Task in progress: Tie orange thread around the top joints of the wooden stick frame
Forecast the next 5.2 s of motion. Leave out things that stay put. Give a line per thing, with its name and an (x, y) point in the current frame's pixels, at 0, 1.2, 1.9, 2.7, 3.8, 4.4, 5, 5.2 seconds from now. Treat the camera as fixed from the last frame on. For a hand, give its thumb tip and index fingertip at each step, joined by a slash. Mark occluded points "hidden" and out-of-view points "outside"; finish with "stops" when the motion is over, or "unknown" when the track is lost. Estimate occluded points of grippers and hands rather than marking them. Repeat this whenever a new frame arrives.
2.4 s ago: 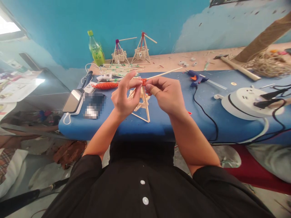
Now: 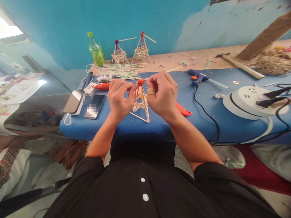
left hand: (134, 85)/(134, 92) (141, 82)/(140, 77) (142, 84)/(138, 58) (145, 84)/(134, 60) (142, 84)/(125, 61) (140, 85)/(130, 72) (141, 87)/(136, 82) (141, 88)/(136, 83)
right hand: (149, 82)/(148, 87) (147, 83)/(144, 86) (147, 88)/(141, 87) (146, 85)/(149, 79) (146, 84)/(140, 83) (145, 85)/(141, 86) stops

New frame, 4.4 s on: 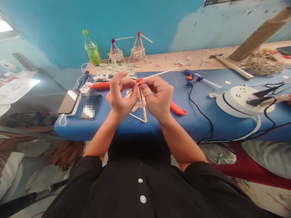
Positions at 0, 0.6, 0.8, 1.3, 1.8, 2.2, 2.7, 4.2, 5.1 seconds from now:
orange thread: (139, 81) (139, 81) (139, 81) (138, 81) (133, 83) (136, 83) stops
left hand: (137, 84)/(126, 71) (138, 87)/(133, 82) (138, 88)/(133, 83) (138, 88)/(133, 76) (133, 84)/(124, 69) (135, 88)/(122, 68) (138, 86)/(124, 67) (136, 109)/(124, 85) (140, 110)/(134, 93)
right hand: (142, 84)/(138, 86) (141, 85)/(137, 87) (141, 85)/(138, 87) (141, 87)/(137, 90) (151, 81)/(148, 84) (151, 87)/(148, 85) (140, 83)/(138, 88) (150, 101)/(148, 94) (150, 104)/(143, 99)

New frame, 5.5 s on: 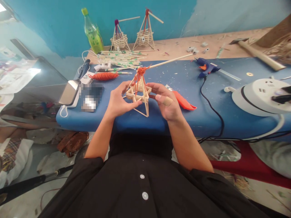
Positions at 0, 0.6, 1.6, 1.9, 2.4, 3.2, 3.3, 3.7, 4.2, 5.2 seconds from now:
orange thread: (141, 71) (141, 71) (141, 71) (141, 71) (141, 71) (140, 72) (141, 72) (144, 71) (145, 72) (148, 74)
left hand: (143, 103)/(136, 85) (145, 105)/(135, 85) (140, 111)/(127, 80) (140, 109)/(128, 80) (138, 103)/(133, 85) (138, 102)/(132, 84) (138, 102)/(132, 85) (136, 102)/(133, 85) (139, 102)/(132, 84) (144, 103)/(136, 82)
right hand: (152, 97)/(146, 86) (145, 101)/(148, 89) (141, 105)/(149, 87) (142, 104)/(149, 88) (121, 119)/(129, 95) (130, 90)/(132, 92) (132, 85)/(131, 88) (139, 85)/(136, 85) (142, 80)/(138, 83) (145, 74)/(142, 77)

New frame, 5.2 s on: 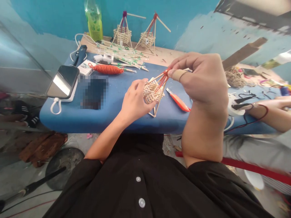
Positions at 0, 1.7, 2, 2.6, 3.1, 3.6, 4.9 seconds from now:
orange thread: (166, 74) (161, 72) (159, 71) (158, 73) stops
left hand: (153, 102)/(150, 81) (164, 76)/(163, 72) (161, 76)/(161, 72) (156, 88)/(155, 84) (153, 83)/(153, 85) (153, 76)/(154, 77) (163, 78)/(165, 78)
right hand: (169, 74)/(169, 76) (166, 70)/(177, 69) (172, 65)/(172, 66) (178, 82)/(182, 83) (160, 87)/(167, 85) (162, 80)/(168, 71) (164, 81)/(165, 69)

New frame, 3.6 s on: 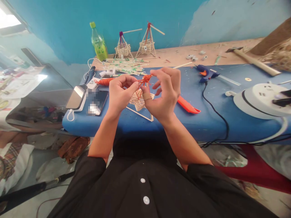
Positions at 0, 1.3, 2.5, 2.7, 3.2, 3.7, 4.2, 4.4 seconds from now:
left hand: (137, 84)/(137, 85) (145, 85)/(148, 84) (144, 75)/(139, 79) (145, 74)/(139, 80) (145, 85)/(144, 89) (140, 82)/(139, 85) (145, 83)/(144, 89) (143, 86)/(143, 90)
right hand: (144, 86)/(148, 77) (147, 87)/(145, 77) (147, 89)/(140, 80) (147, 91)/(140, 87) (147, 92)/(140, 89) (145, 90)/(144, 73) (146, 89)/(141, 79) (145, 90)/(146, 79)

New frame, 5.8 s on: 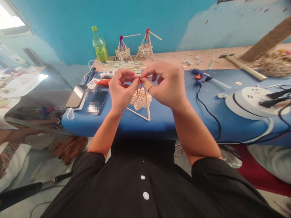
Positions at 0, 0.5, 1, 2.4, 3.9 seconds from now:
left hand: (141, 78)/(133, 75) (136, 78)/(133, 75) (138, 81)/(131, 76) (142, 77)/(135, 75) (150, 73)/(139, 68)
right hand: (140, 80)/(141, 81) (133, 80)/(138, 75) (136, 81)/(138, 77) (147, 79)/(140, 72) (134, 109)/(136, 96)

